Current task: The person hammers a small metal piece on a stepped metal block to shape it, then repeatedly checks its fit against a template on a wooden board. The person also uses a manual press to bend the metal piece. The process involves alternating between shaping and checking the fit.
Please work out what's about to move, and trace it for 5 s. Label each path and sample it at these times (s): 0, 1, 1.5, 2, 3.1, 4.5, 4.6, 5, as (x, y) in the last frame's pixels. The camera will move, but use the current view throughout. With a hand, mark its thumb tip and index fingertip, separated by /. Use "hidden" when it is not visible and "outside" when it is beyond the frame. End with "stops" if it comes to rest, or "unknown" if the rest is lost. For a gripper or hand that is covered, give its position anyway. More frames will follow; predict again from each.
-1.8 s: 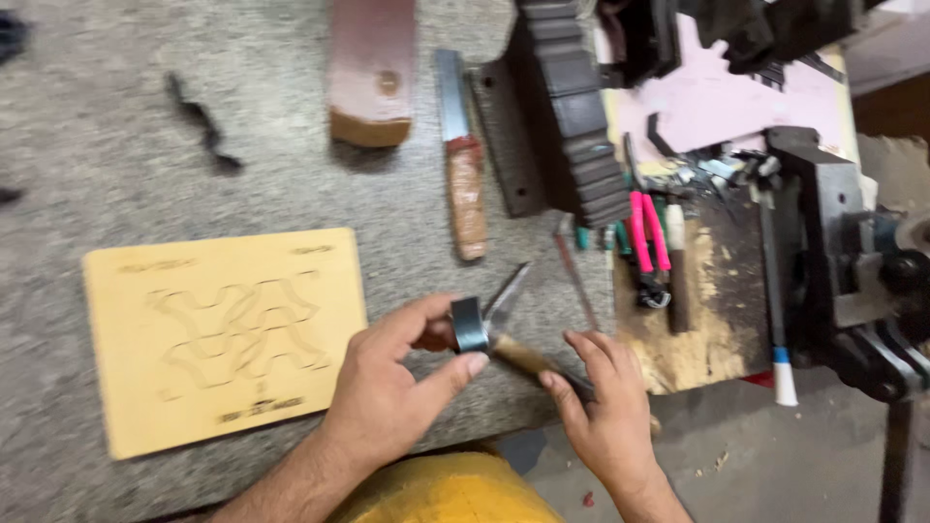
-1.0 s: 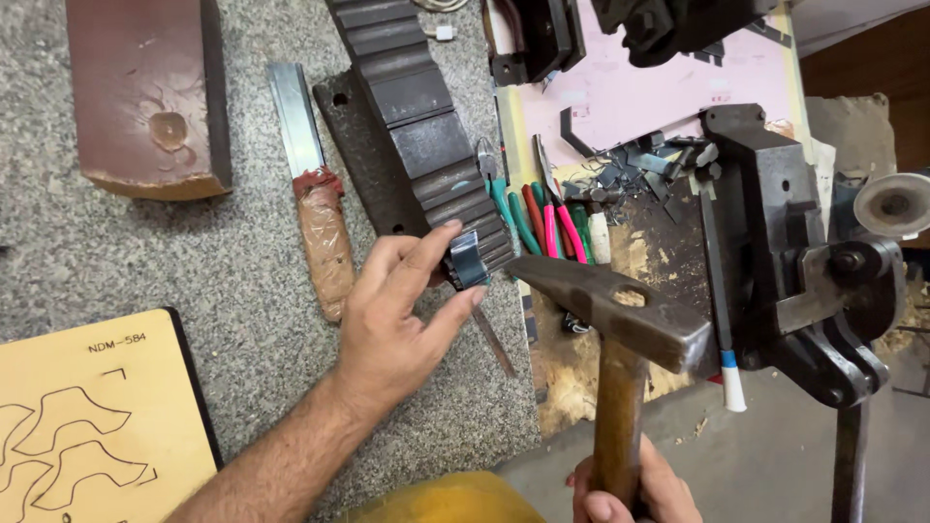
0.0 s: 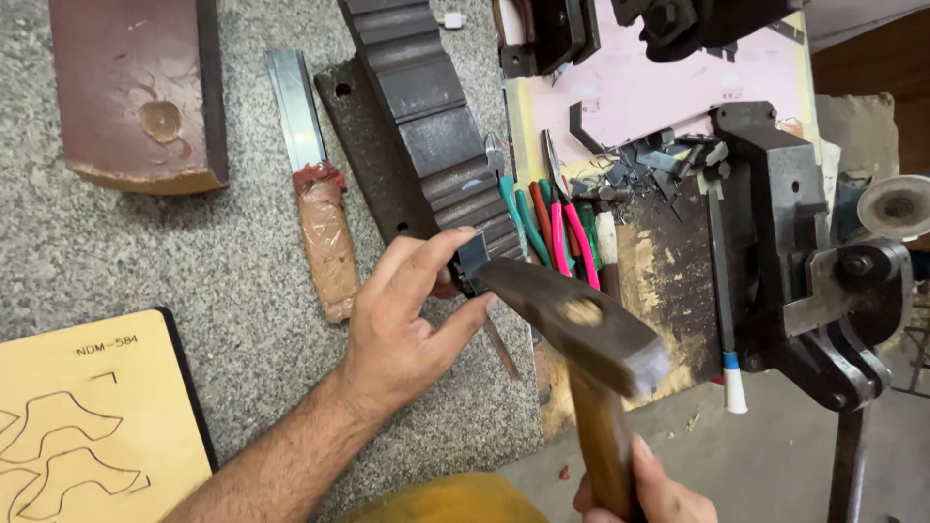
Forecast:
hammer with wooden handle: (600, 407) (491, 440) (437, 400) stops
small bent steel strip: (471, 261) (283, 339) outside outside outside outside outside outside
left hand: (489, 298)/(470, 225) (313, 387)/(275, 308) outside outside outside outside outside outside
right hand: (593, 493)/(626, 431) (534, 498)/(535, 469) outside outside outside outside outside outside

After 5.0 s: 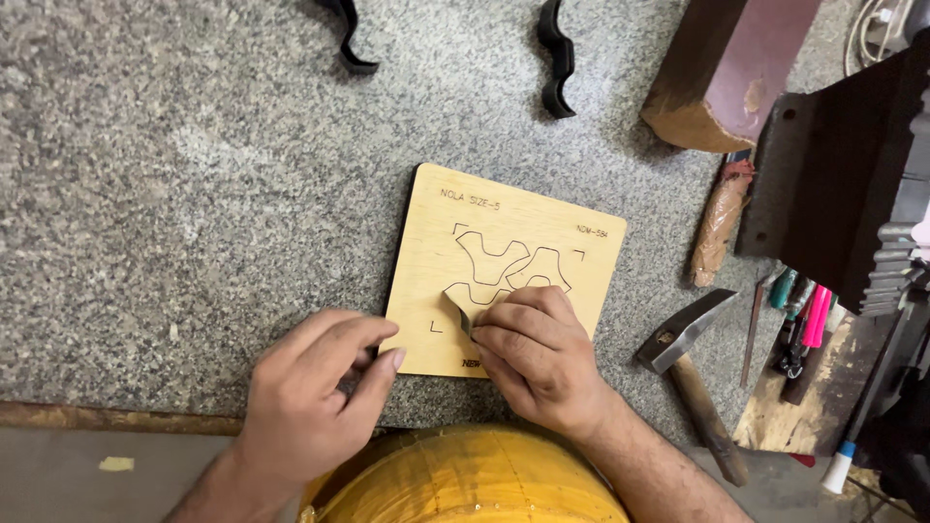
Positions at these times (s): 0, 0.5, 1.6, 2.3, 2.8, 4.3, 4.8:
small bent steel strip: (464, 317) (521, 323) (515, 317) (521, 315) (518, 323) outside (890, 344)
left hand: (396, 355)/(391, 330) (490, 367)/(514, 323) (498, 327)/(497, 316) (495, 334)/(506, 333) (494, 344)/(504, 341) (924, 367)/(929, 362) (883, 344)/(888, 339)
right hand: (480, 349)/(476, 332) (549, 355)/(568, 313) (539, 323)/(540, 309) (545, 320)/(556, 298) (594, 349)/(606, 336) outside outside

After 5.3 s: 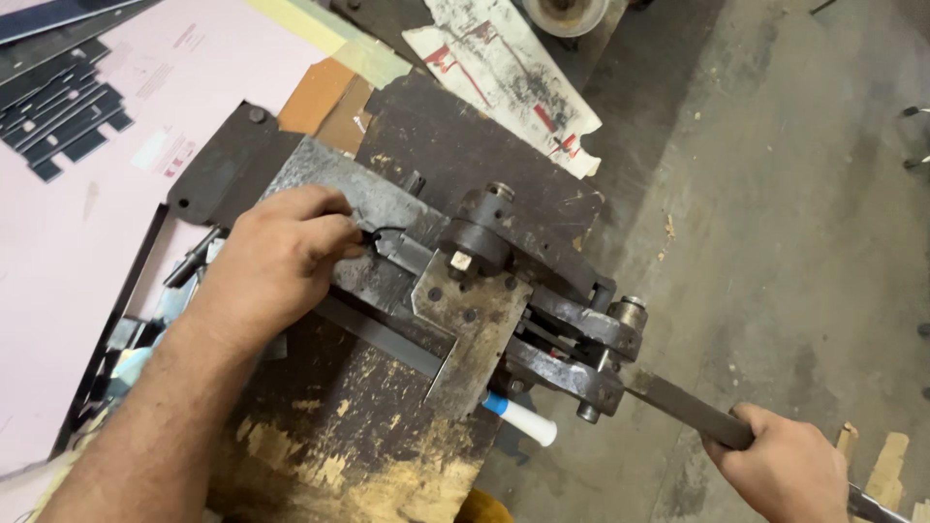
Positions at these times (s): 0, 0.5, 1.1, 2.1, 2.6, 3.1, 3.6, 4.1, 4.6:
small bent steel strip: (373, 237) (367, 229) (371, 237) (372, 219) (363, 219) (352, 365) outside outside outside
steel lever handle of the manual press: (741, 436) (735, 422) (742, 444) (722, 420) (703, 419) (667, 412) (655, 424) stops
left hand: (349, 247)/(352, 238) (351, 245)/(353, 231) (344, 252)/(347, 242) (351, 237)/(355, 222) (343, 235)/(344, 227) (389, 379)/(388, 382) outside outside outside
right hand: (705, 427)/(724, 426) (700, 428)/(715, 424) (704, 435)/(718, 422) (693, 433)/(702, 423) (679, 423)/(686, 415) (634, 413)/(642, 403) outside outside outside

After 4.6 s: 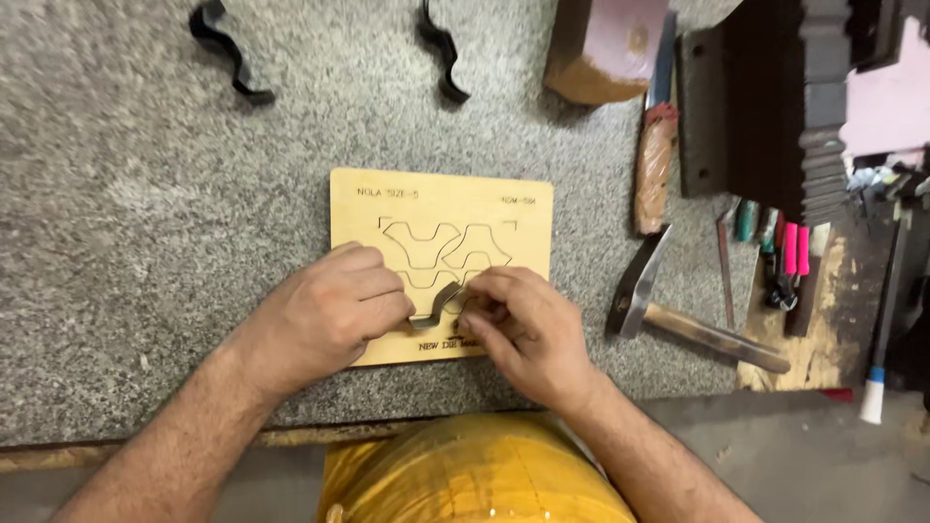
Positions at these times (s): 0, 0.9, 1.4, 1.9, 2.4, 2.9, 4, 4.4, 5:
hammer with wooden handle: (689, 328) (689, 328) (689, 328) (689, 328) (676, 321) (648, 385) (818, 366) (811, 380) (798, 392)
small bent steel strip: (436, 308) (439, 293) (448, 294) (457, 305) (599, 290) (801, 222) (800, 206) stops
left hand: (412, 337)/(391, 325) (399, 315)/(392, 309) (405, 319)/(414, 302) (414, 327)/(425, 305) (596, 316)/(601, 267) (799, 248)/(808, 207) (793, 239)/(811, 183) (792, 244)/(819, 185) (787, 245)/(813, 187)
right hand: (471, 322)/(476, 289) (472, 293)/(472, 279) (478, 287)/(481, 268) (473, 298)/(475, 281) (673, 327)/(710, 291) (726, 439)/(729, 409) (838, 423)/(892, 367) (834, 432)/(870, 386) (820, 419)/(813, 393)

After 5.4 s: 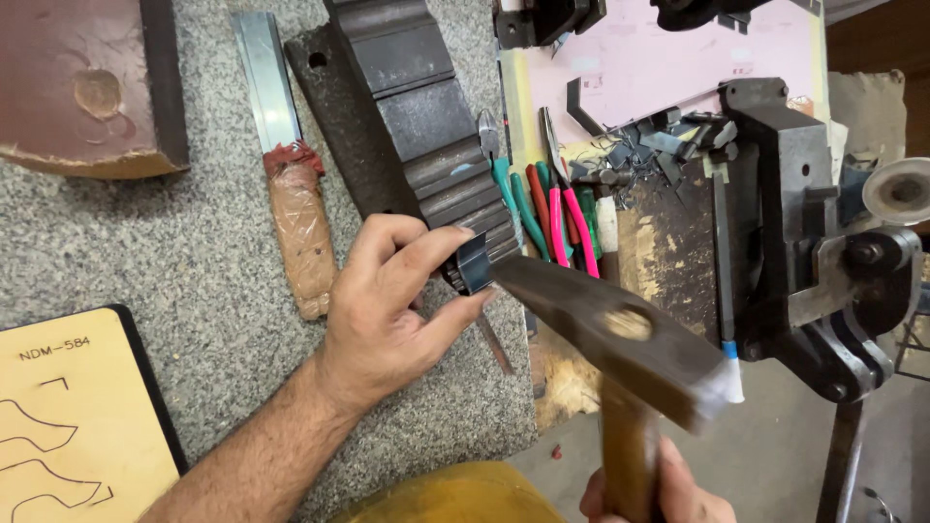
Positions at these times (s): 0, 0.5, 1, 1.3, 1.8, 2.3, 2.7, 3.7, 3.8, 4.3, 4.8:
hammer with wooden handle: (628, 421) (620, 419) (605, 434) (419, 435) (380, 427) stops
small bent steel strip: (471, 263) (473, 263) (386, 342) (14, 517) outside outside outside outside outside outside outside
left hand: (486, 297)/(468, 229) (487, 296)/(468, 229) (387, 380)/(373, 310) outside/(20, 461) outside outside outside outside outside outside outside
right hand: (651, 448)/(633, 420) (630, 461)/(628, 427) (581, 506)/(604, 427) (485, 477)/(460, 453) outside (254, 521)/(252, 517) (239, 513)/(242, 514) (243, 498)/(255, 489) (241, 498)/(254, 489) (240, 496)/(252, 489) outside

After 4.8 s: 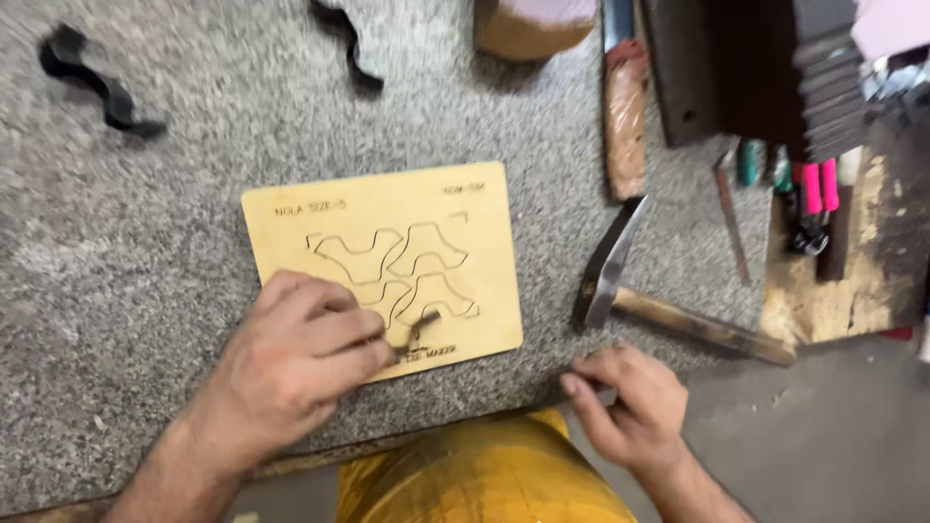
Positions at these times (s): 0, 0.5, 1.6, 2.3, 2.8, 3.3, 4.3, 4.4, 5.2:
hammer with wooden handle: (673, 317) (673, 317) (871, 239) (881, 109) (890, 97) (810, 226) (675, 304) stops
small bent steel strip: (414, 333) (653, 372) (825, 44) (815, 28) (826, 36) (804, 56) (372, 347) (373, 342) (371, 330)
left hand: (374, 359)/(392, 346) (636, 404)/(600, 332) (787, 49)/(774, 85) (790, 49)/(781, 89) (804, 47)/(792, 82) (773, 63)/(758, 95) (359, 393)/(352, 370) (349, 376)/(356, 364) (331, 362)/(355, 350)
right hand: (562, 369)/(577, 359) (678, 388)/(711, 403) (823, 334)/(875, 270) (884, 232)/outside (905, 226)/outside (816, 338)/(882, 256) (589, 387)/(597, 369) (557, 380)/(563, 367) (539, 364)/(550, 358)

